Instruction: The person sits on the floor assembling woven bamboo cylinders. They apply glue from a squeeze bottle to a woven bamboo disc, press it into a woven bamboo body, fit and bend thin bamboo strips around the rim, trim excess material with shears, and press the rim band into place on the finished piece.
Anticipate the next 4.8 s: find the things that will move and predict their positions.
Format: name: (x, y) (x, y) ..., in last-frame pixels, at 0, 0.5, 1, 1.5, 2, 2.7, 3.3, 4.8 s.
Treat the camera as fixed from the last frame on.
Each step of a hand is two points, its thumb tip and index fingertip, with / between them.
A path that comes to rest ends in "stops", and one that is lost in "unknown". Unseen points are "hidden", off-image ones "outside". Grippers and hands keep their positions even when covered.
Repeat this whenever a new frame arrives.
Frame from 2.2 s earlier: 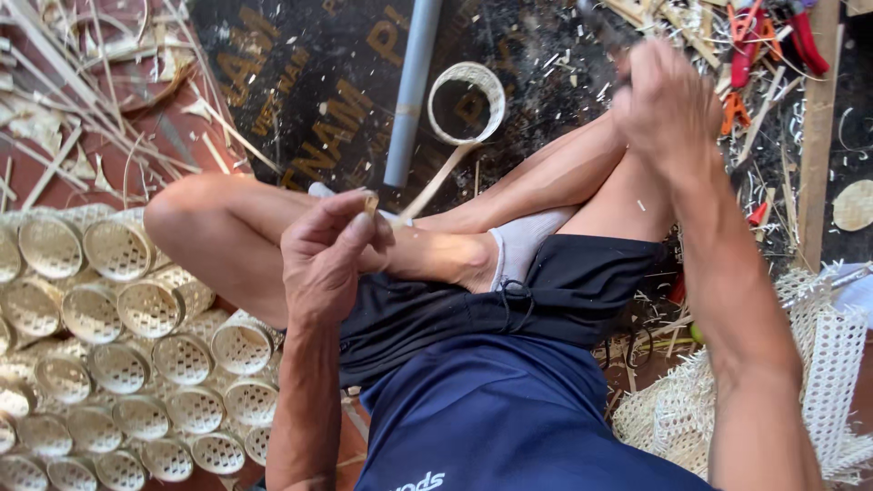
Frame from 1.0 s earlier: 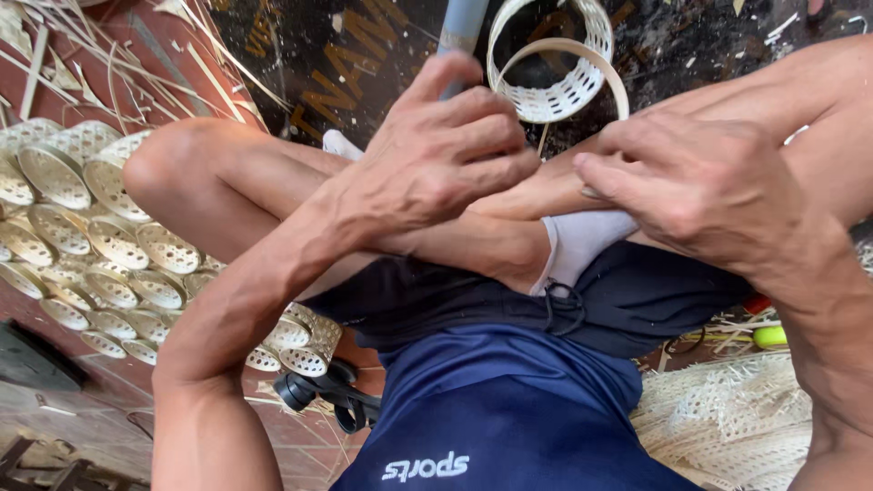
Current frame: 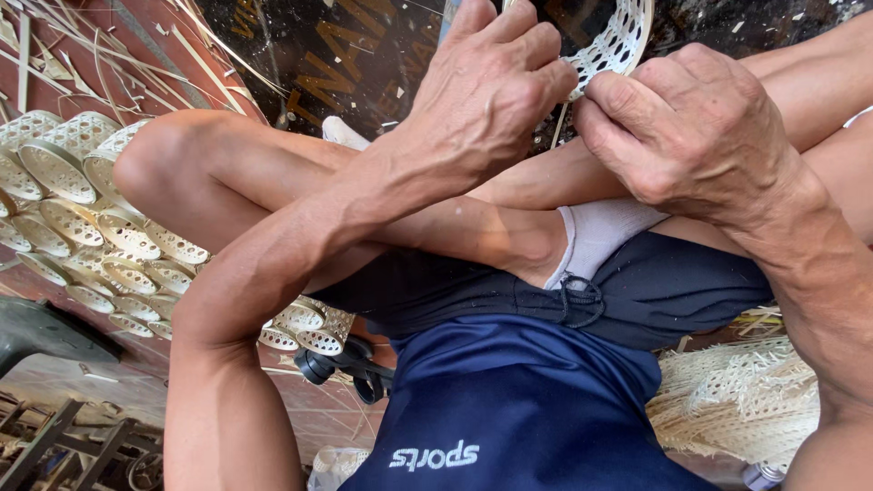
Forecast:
woven bamboo cylinder: (589, 38) (577, 30) (586, 13) (574, 24) outside outside outside outside
left hand: (547, 104)/(553, 91) (528, 120)/(539, 100) (536, 108)/(528, 91) (518, 119)/(524, 95) (509, 132)/(522, 102) (531, 116)/(550, 65) (534, 117)/(549, 91) (512, 131)/(537, 68)
right hand: (603, 119)/(592, 106) (596, 108)/(585, 92) (573, 81)/(575, 75) (610, 103)/(589, 77) (606, 100)/(594, 96) (592, 84)/(588, 66) (591, 3)/outside (601, 72)/(594, 60)

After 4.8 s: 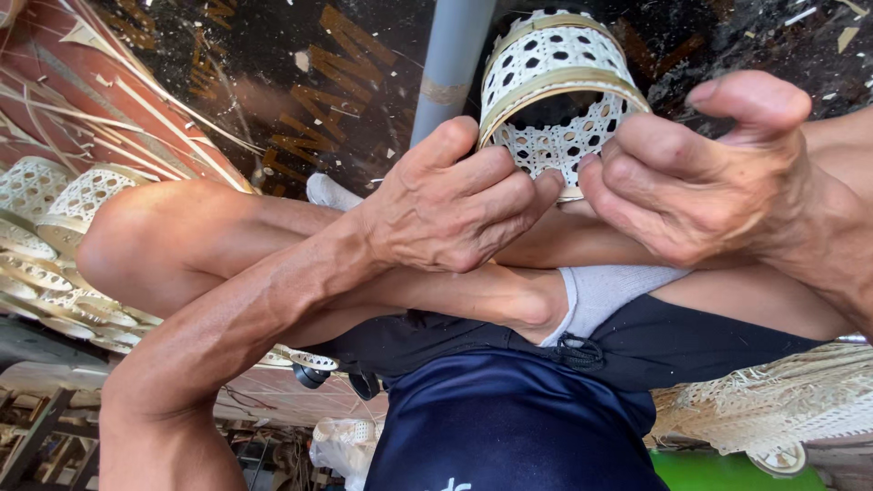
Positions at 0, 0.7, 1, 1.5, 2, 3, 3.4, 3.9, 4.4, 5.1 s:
woven bamboo cylinder: (562, 102) (565, 106) (556, 104) (553, 123) (555, 120) (561, 114) (540, 112) stops
thin bamboo strip: (565, 85) (567, 101) (557, 85) (532, 64) (559, 88) (567, 92) (566, 60) (694, 245) (613, 354) (746, 432)
dark metal shears: hidden hidden hidden hidden hidden hidden (675, 359) (675, 359) (675, 359) (681, 342)
left hand: (515, 228)/(545, 171) (506, 219)/(534, 178) (511, 226)/(541, 183) (529, 229)/(543, 206) (514, 223)/(539, 190) (521, 237)/(535, 202) (529, 201)/(534, 198) (534, 324)/(561, 321) (483, 398)/(498, 361) (624, 431)/(644, 405)
right hand: (612, 171)/(605, 157) (598, 183)/(586, 175) (586, 179)/(581, 164) (617, 89)/(638, 73) (598, 191)/(589, 167) (584, 203)/(576, 191) (557, 191)/(579, 191) (804, 265)/(866, 210) unknown

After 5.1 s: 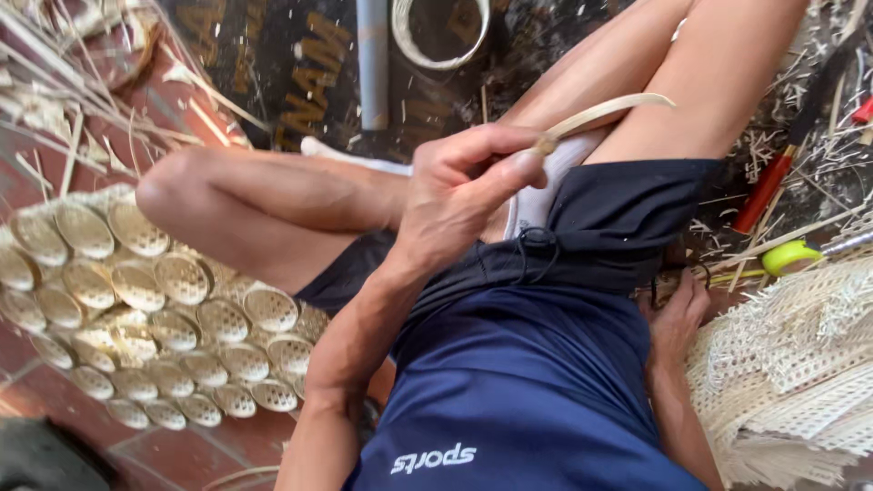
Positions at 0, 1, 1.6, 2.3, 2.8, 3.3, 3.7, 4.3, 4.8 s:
thin bamboo strip: (607, 106) (624, 95) (612, 113) (580, 153) (605, 163) outside outside outside outside
dark metal shears: (675, 280) (600, 243) (592, 247) hidden hidden hidden hidden hidden hidden
left hand: (531, 157)/(545, 143) (541, 231)/(545, 220) (544, 235)/(544, 220) (505, 177)/(523, 166) (510, 185)/(529, 178) (441, 128)/(451, 101) (435, 76)/(444, 52) (445, 58)/(450, 43) (446, 61)/(446, 54)
right hand: (644, 289)/(693, 264) (612, 259)/(616, 191) (618, 267)/(605, 219) (686, 238)/(718, 205) (692, 177)/(693, 148) (514, 93)/(505, 75) (495, 68)/(479, 50) (491, 70)/(477, 55) (481, 57)/(468, 45)

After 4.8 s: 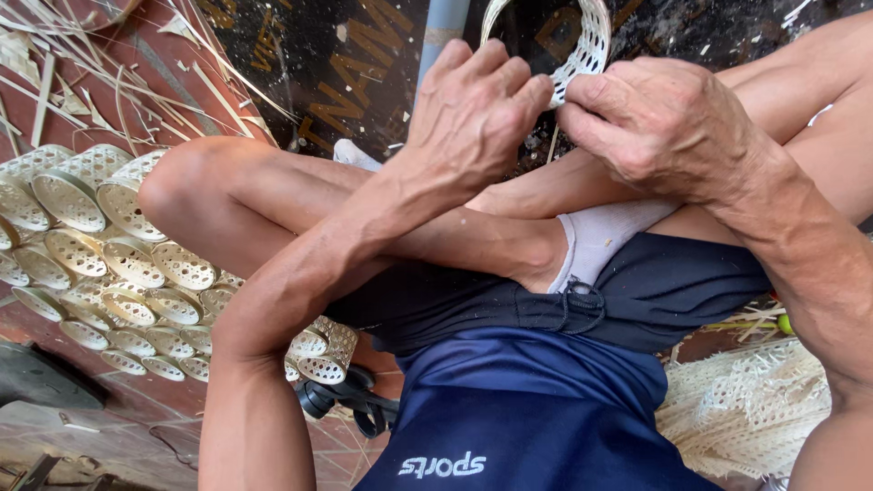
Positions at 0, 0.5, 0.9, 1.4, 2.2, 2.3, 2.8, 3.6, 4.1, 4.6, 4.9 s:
thin bamboo strip: (548, 3) outside outside outside (538, 13) (538, 10) (541, 1) outside outside (542, 8) (538, 19)
left hand: (534, 102)/(536, 92) (528, 107)/(530, 100) (528, 115)/(526, 104) (518, 111)/(505, 104) (492, 132)/(513, 113) (487, 134)/(509, 114) (490, 133)/(509, 112) (487, 130)/(503, 114) (489, 126)/(501, 110) (481, 137)/(499, 112) (475, 135)/(491, 120)
right hand: (587, 124)/(575, 107) (602, 125)/(581, 111) (588, 127)/(567, 108) (573, 137)/(565, 127) (569, 135)/(561, 129) (570, 136)/(561, 127) (558, 134)/(546, 130) (543, 89)/(534, 76) (573, 112)/(557, 109) (566, 130)/(559, 113) (570, 113)/(554, 97)

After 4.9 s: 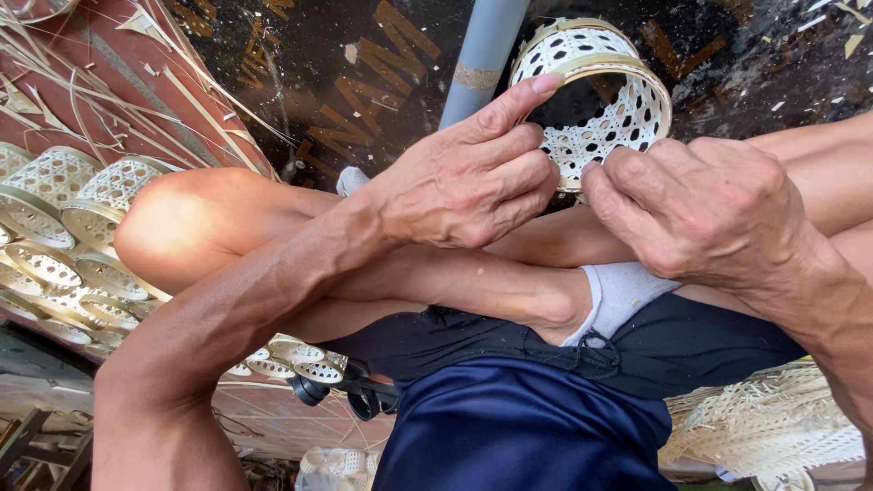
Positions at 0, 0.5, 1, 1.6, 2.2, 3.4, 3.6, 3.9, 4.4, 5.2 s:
woven bamboo cylinder: (591, 101) (581, 101) (581, 104) (581, 105) (577, 106) (578, 114) (574, 117) (576, 116) (595, 128) (541, 415)
thin bamboo strip: (596, 68) (586, 90) (584, 109) (586, 107) (579, 116) (582, 118) (578, 122) (579, 110) (598, 73) (554, 469)
left hand: (504, 191)/(525, 177) (509, 197)/(520, 179) (511, 221)/(528, 184) (528, 213)/(545, 179) (524, 210)/(555, 159) (536, 225)/(554, 185) (523, 227)/(555, 183) (525, 241)/(557, 188) (547, 250)/(578, 193) (531, 467)/(534, 454)
right hand: (619, 184)/(603, 165) (615, 179)/(614, 168) (613, 177)/(617, 175) (609, 181)/(611, 180) (611, 177)/(622, 189) (613, 193)/(587, 175) (611, 196)/(589, 175) (609, 202)/(594, 180) (618, 222)/(612, 198) (588, 460)/(584, 447)

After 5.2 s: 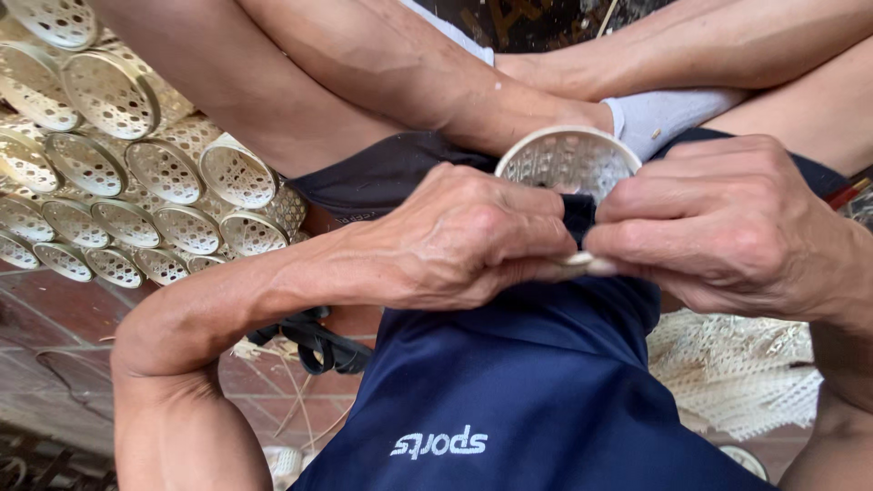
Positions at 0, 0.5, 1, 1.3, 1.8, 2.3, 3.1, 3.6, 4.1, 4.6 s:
woven bamboo cylinder: (569, 194) (549, 7) (555, 26) (552, 28) (491, 91) (478, 97) (495, 175) (492, 154) (544, 127) (648, 27)
thin bamboo strip: (578, 261) outside outside outside (493, 26) (485, 32) (503, 190) (487, 126) (541, 74) outside
left hand: (553, 255)/(558, 237) (577, 136)/(592, 85) outside (524, 9)/outside (465, 35)/(453, 17) (468, 43)/(439, 50) (472, 217)/(457, 193) (460, 218)/(439, 148) (476, 178)/(472, 102) (586, 3)/outside
right hand: (616, 251)/(616, 228) (635, 22)/(628, 11) outside outside (515, 25)/outside (525, 67)/(529, 44) (543, 196)/(562, 176) (536, 185)/(555, 151) (599, 151)/(619, 97) outside

